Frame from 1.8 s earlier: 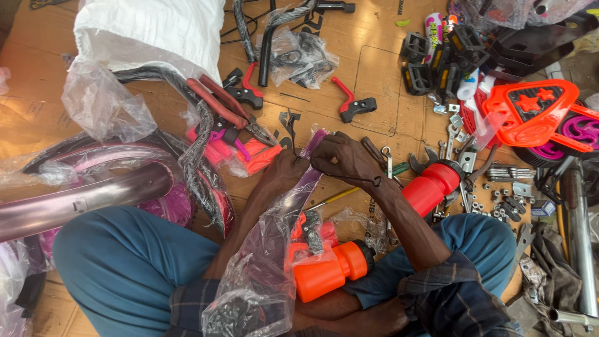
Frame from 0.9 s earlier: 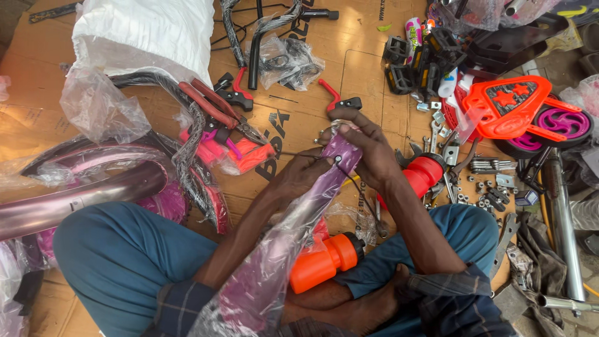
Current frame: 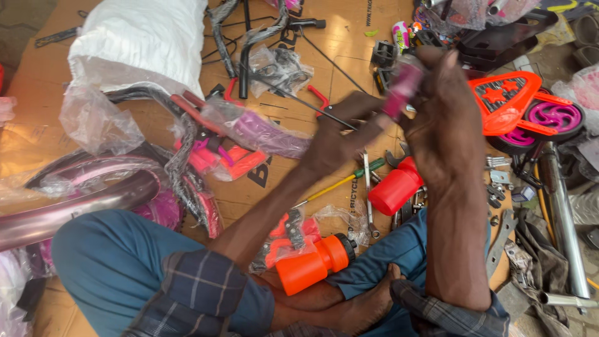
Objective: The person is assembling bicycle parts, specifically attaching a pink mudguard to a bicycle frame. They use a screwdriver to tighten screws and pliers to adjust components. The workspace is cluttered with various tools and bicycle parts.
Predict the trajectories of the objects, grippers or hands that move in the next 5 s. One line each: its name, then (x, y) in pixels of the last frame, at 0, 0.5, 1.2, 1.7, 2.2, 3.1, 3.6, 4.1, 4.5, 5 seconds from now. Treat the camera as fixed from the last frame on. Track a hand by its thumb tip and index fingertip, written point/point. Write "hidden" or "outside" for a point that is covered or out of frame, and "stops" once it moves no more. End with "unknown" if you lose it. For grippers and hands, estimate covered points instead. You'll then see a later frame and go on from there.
pink mudguard with wire stays: (314, 140) (300, 116) (295, 117) (303, 118) (302, 120) (306, 121) (308, 131) (313, 130) (318, 142) (314, 134)
yellow screwdriver with green handle: (341, 183) (343, 186) (388, 161) (384, 191) (386, 181) (383, 182) (389, 200) (402, 219) (401, 224) (395, 219)
left hand: (386, 123)/(391, 111) (284, 100)/(301, 101) (278, 118)/(304, 96) (287, 110)/(306, 117) (289, 108)/(290, 125) (296, 109)/(308, 108) (300, 112)/(309, 131) (307, 116)/(308, 135) (315, 128)/(305, 143) (310, 121)/(314, 133)
right hand: (455, 67)/(427, 62) (366, 189)/(355, 175) (400, 195)/(388, 185) (409, 244)/(416, 212) (426, 235)/(426, 210) (423, 233)/(419, 207) (436, 262)/(432, 227) (446, 275)/(434, 255) (436, 280)/(445, 250) (441, 261)/(424, 252)

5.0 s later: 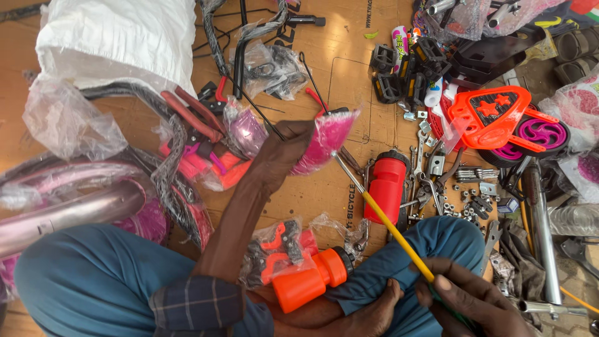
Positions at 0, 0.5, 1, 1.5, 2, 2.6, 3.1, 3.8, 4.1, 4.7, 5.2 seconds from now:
pink mudguard with wire stays: (320, 148) (313, 148) (316, 145) (309, 131) (312, 133) (311, 148) (310, 154) (315, 157) (317, 160) (227, 91) (313, 154)
yellow screwdriver with green handle: (401, 239) (385, 246) (390, 242) (382, 239) (384, 242) (383, 241) (374, 250) (373, 251) (369, 253) (381, 193) (386, 221)
left hand: (317, 133)/(321, 147) (312, 137)/(319, 143) (314, 136)/(315, 150) (320, 164)/(323, 124) (321, 165)/(324, 133) (303, 138)/(317, 137) (300, 134)/(311, 145) (316, 143)/(322, 157) (319, 146)/(322, 160) (167, 57)/(196, 40) (241, 143)/(274, 132)
right hand: (446, 283)/(426, 270) (411, 294)/(425, 275) (434, 290)/(413, 291) (405, 293)/(407, 271) (409, 301)/(414, 267) (411, 298)/(420, 264) (400, 298)/(402, 297) (392, 302)/(393, 295) (389, 298)/(390, 289) (378, 223)/(382, 213) (412, 127)/(385, 117)

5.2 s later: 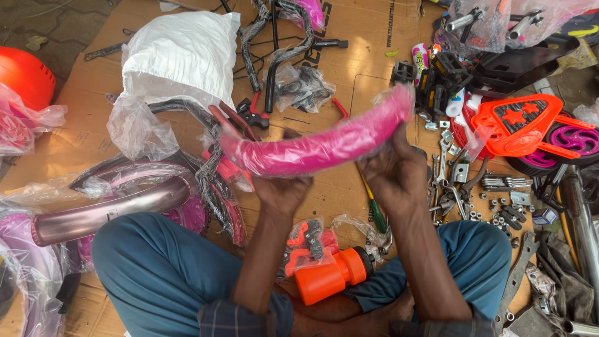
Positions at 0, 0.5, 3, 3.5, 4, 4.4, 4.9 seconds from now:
pink mudguard with wire stays: (320, 150) (338, 133) (347, 145) (351, 139) (347, 129) (338, 115) (330, 113)
yellow screwdriver with green handle: (372, 198) (372, 198) hidden (423, 37) (454, 25) (496, 9) (354, 197)
left hand: (262, 142)/(288, 132) (324, 129)/(308, 117) (369, 64)/(373, 95) (378, 45)/(374, 78) (361, 35)/(360, 67) (343, 22)/(339, 53) (324, 19)/(336, 39)
right hand: (405, 123)/(382, 116) (361, 116)/(347, 109) unknown

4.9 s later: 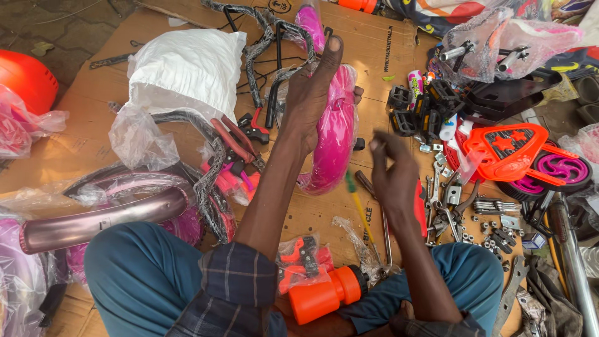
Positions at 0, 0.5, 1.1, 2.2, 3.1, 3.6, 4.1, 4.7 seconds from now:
pink mudguard with wire stays: (334, 131) (336, 137) (349, 138) (350, 135) (228, 94) (260, 122) (277, 131) (267, 125)
red-handled pliers: (239, 144) (239, 144) (239, 144) (239, 144) (274, 163) (285, 168) (398, 168) (364, 256)
left hand: (334, 45)/(342, 63) (343, 83)/(350, 71) (379, 126)/(372, 86) (379, 132)/(372, 90) (209, 58)/(217, 34) (280, 139)/(278, 99) (323, 136)/(317, 92) (332, 152)/(348, 125)
right hand: (372, 142)/(372, 131) (349, 104)/(353, 96) (371, 97)/(380, 101) (362, 114)/(374, 114) (322, 152)/(324, 149) (291, 179)/(289, 185) (396, 204)/(379, 190) (375, 250)/(350, 236)

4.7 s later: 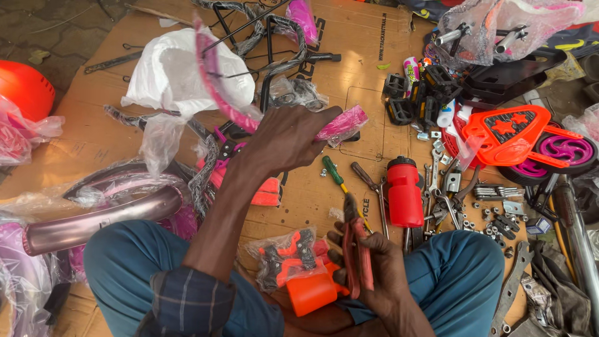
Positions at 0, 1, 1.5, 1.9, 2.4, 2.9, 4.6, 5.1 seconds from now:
pink mudguard with wire stays: (248, 117) (277, 103) (292, 116) (292, 127) (282, 131) (278, 131) hidden hidden
red-handled pliers: (356, 245) (387, 233) (392, 241) (365, 227) (375, 224) (362, 222) (345, 218) (345, 218)
left hand: (316, 141)/(331, 113) (336, 157)/(363, 132) (338, 164)/(375, 153) (349, 166)/(377, 141) (345, 163)/(370, 136) (341, 166)/(367, 139) outside (10, 100)/outside
right hand: (364, 239)/(341, 225) (407, 243)/(379, 228) (411, 245)/(379, 230) (362, 243)/(350, 231) (378, 227)/(348, 219) (352, 234)/(341, 237) unknown

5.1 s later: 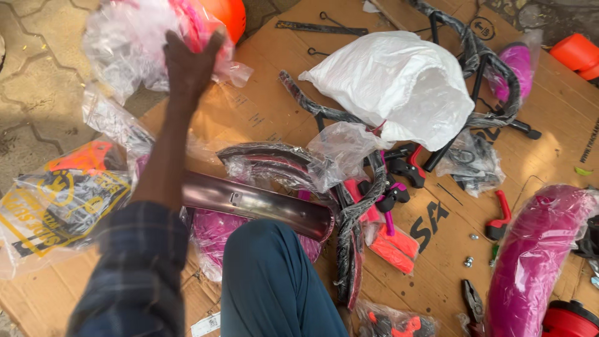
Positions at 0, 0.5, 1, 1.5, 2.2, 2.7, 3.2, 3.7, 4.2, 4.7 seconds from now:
pink mudguard with wire stays: hidden outside outside (534, 189) (170, 99) (185, 101) stops
yellow screwdriver with green handle: (494, 308) (494, 308) (494, 308) (494, 308) (494, 308) (494, 308) (494, 308) (494, 308) (494, 308) (511, 294)
orange basket with plastic wrap: (197, 28) (296, 25) (550, 243) (589, 259) stops
pink mudguard in plastic wrap: (142, 168) (142, 168) (142, 168) (142, 168) (142, 168) (136, 215) (123, 187) (531, 264) (455, 252) (478, 231)
left hand: (213, 43)/(167, 35) (330, 70)/(312, 84) (507, 276)/(515, 256) (587, 323)/(558, 280) (165, 103)/(162, 82) (173, 211)/(123, 204) (177, 284)/(177, 243) outside (572, 286)/(547, 233) (571, 215)/(555, 193)

